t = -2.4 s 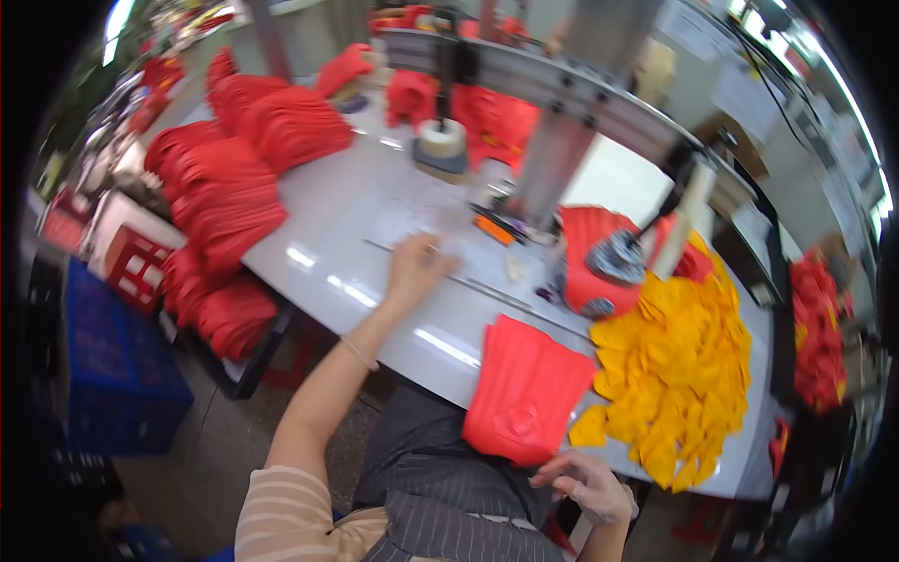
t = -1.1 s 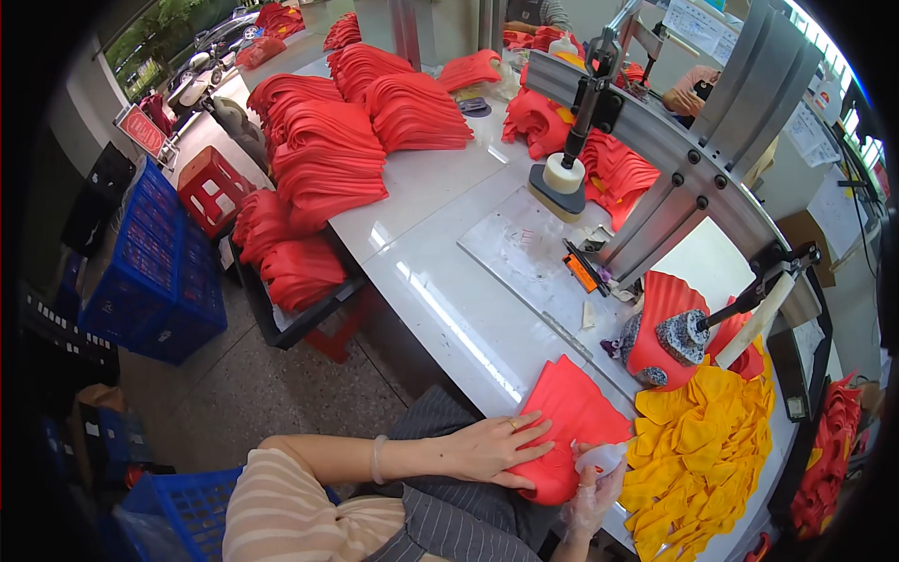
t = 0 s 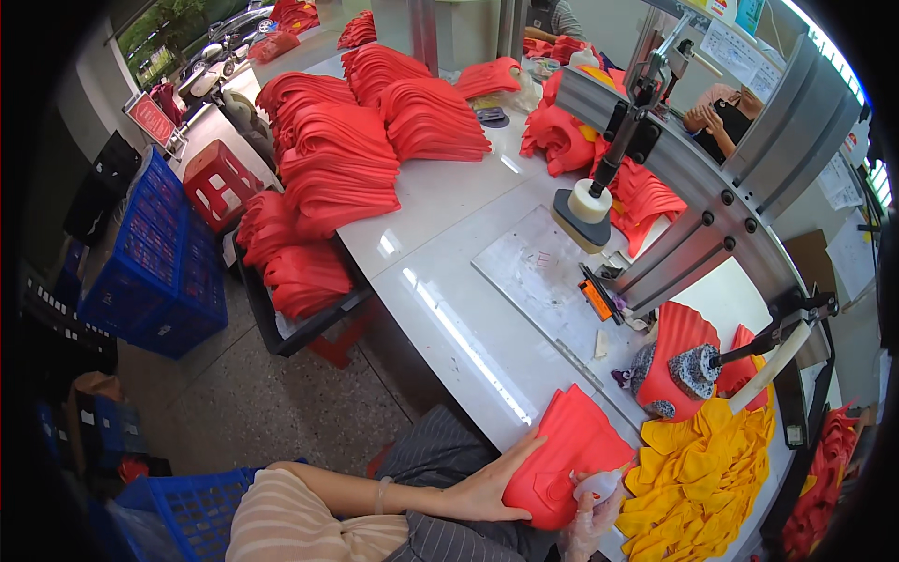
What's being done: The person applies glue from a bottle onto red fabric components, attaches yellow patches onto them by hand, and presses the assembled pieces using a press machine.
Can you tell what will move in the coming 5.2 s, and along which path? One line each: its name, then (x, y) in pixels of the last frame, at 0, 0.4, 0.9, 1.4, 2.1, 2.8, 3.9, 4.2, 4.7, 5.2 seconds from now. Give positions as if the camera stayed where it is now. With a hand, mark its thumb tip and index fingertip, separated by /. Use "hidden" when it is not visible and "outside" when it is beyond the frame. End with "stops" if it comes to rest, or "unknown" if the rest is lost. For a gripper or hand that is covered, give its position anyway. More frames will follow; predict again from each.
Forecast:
left hand: (532, 512)/(544, 432) (531, 504)/(533, 431) (525, 500)/(529, 440) (497, 480)/(505, 461) (515, 494)/(519, 480) (518, 490)/(518, 478) (521, 493)/(520, 482) stops
right hand: (587, 489)/(607, 473) (587, 490)/(605, 475) (583, 488)/(602, 473) (584, 486)/(600, 472) (587, 483)/(605, 470) (590, 482)/(611, 466) (593, 478)/(614, 464) stops

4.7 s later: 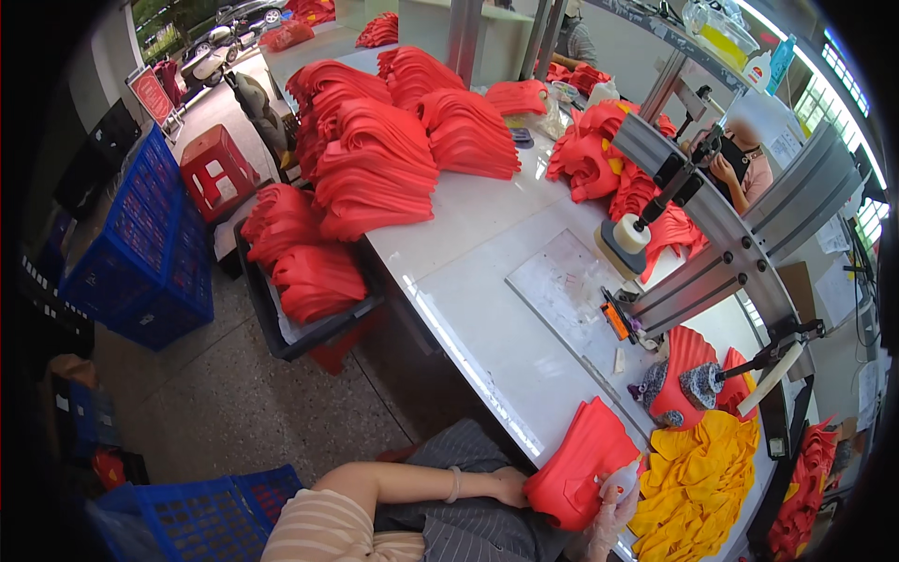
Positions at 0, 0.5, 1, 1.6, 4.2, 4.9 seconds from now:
left hand: (535, 503)/(532, 493) (536, 502)/(535, 493) (533, 505)/(530, 493) (525, 510)/(538, 492) (509, 506)/(527, 490) (519, 504)/(529, 488)
right hand: (614, 482)/(628, 469) (615, 479)/(631, 467) (609, 482)/(627, 469) (599, 485)/(616, 474) stops

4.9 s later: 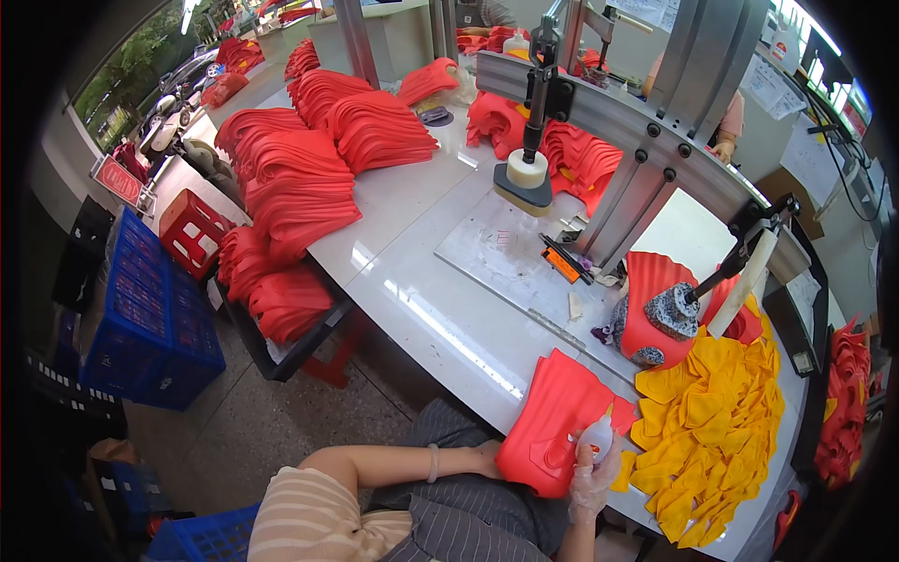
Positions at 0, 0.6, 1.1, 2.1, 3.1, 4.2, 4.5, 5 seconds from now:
white glue bottle: (597, 438) (595, 436) (609, 431) (613, 431) (618, 436) (615, 439) (612, 442) (604, 436)
left hand: (522, 476)/(532, 458) (480, 454)/(483, 431) (512, 478)/(501, 458) (514, 482)/(510, 450) (557, 468)/(563, 461) (555, 469)/(560, 450) (555, 472)/(559, 452) (552, 459)/(556, 440)
right hand: (581, 443)/(602, 428) (584, 441)/(604, 424) (597, 433)/(614, 417) (601, 435)/(626, 417) (608, 437)/(628, 417) (605, 440)/(621, 424) (604, 444)/(622, 426) (593, 442)/(612, 422)

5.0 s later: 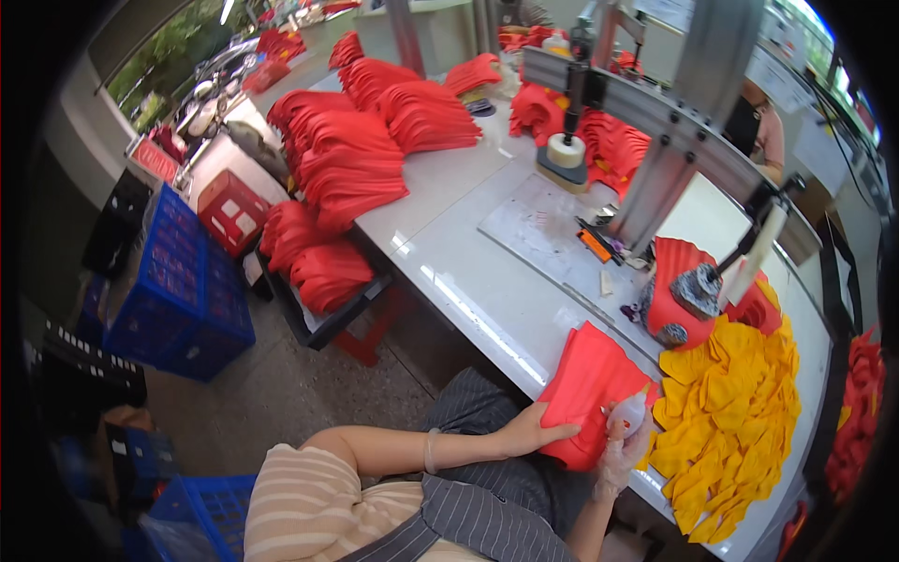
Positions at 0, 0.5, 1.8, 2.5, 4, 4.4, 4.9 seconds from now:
white glue bottle: (628, 413) (627, 418) (628, 419) (641, 429) (642, 473) (635, 476) (666, 458)
red ribbed fabric piece: (591, 398) (590, 399) (591, 398) (595, 404) (583, 416) (582, 416) (552, 426)
left hand: (578, 430)/(583, 414) (582, 427)/(580, 406) (583, 436)/(582, 411) (581, 464)/(590, 449) (560, 459)/(574, 437) (559, 459)/(574, 436) (497, 450)/(526, 419)
right hand: (617, 418)/(637, 401) (612, 418)/(630, 404) (616, 420)/(633, 405) (636, 430)/(657, 409) (622, 490)/(630, 480) (610, 487)/(627, 481) (676, 478)/(656, 460)

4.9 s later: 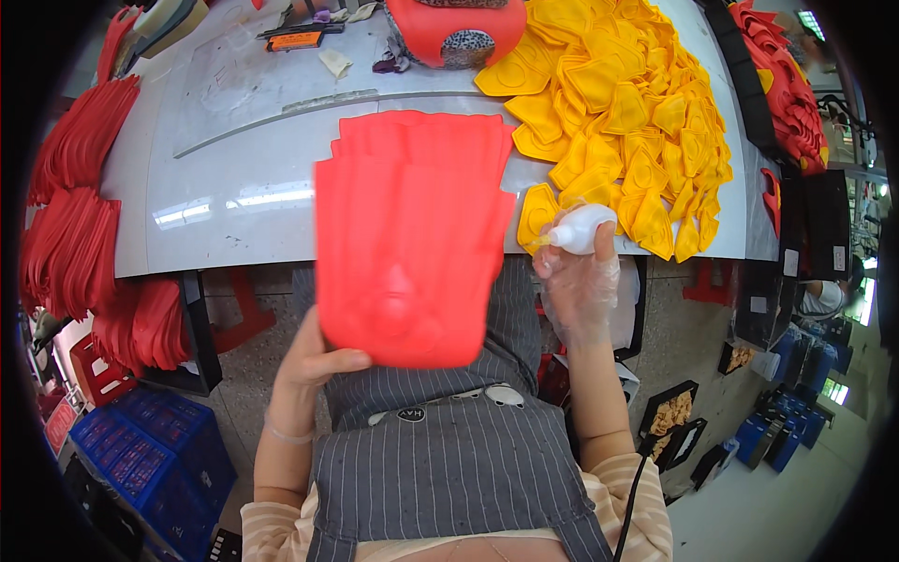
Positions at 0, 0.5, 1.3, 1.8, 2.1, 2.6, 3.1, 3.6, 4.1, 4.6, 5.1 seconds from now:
white glue bottle: (579, 229) (526, 239) (590, 231) (743, 237) (734, 230) stops
red ribbed fabric piece: (409, 260) (288, 216) (305, 196) (321, 152) (327, 145) (378, 162) (416, 148) (372, 140) (361, 122) (354, 78) (318, 43)
yellow patch: hidden hidden hidden (699, 230) (699, 230) (735, 226) (575, 118) (446, 165) (418, 193) (363, 192) (242, 103)
left hand: (362, 360)/(368, 286) (259, 317)/(254, 249) (255, 298)/(261, 230) (259, 256)/(280, 209) (267, 257)/(284, 203) (357, 259)/(355, 190) (354, 239)/(390, 165) (418, 248)/(424, 201) (384, 224)/(374, 175) (326, 214)/(298, 171) (243, 128)/(275, 84)
right hand: (615, 223)/(568, 209) (529, 240)/(532, 216) (597, 241)/(593, 208) (738, 227)/(752, 238) (718, 234)/(731, 247) (733, 236)/(742, 227) (620, 132)/(628, 73) (479, 174)/(484, 119) (468, 213)/(500, 159) (462, 214)/(482, 168) (610, 460)/(651, 441)

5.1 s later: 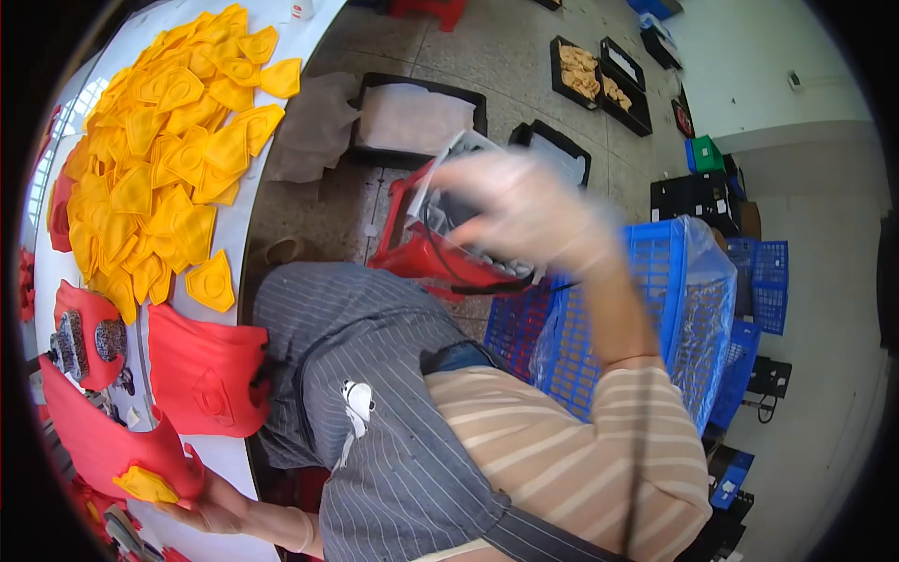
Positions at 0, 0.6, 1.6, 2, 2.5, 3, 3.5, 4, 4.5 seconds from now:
red ribbed fabric piece: (115, 443) (117, 426) (148, 365) (154, 386) (153, 388) (165, 412) (168, 394) (193, 497) (154, 455)
yellow patch: (146, 486) (156, 470) (190, 435) (202, 451) (190, 446) (208, 460) (224, 434) (224, 494) (184, 449)
black bag: (471, 225) (471, 225) (530, 190) (508, 211) (527, 292) (527, 292) (527, 292) hidden hidden
left hand: (151, 493)/(139, 463) (163, 499)/(146, 458) (190, 473)/(175, 431) (206, 491)/(186, 450) (196, 487)/(177, 445) (221, 506)/(198, 470) (226, 487)/(202, 446) (241, 534)/(214, 510) (193, 493)/(175, 467)
right hand: (468, 248)/(453, 187) (498, 139)/(519, 128) (557, 203)/(557, 201) (545, 255)/(541, 254) (741, 447)/(776, 475) (767, 487)/(749, 506) (791, 475)/(778, 488) unknown

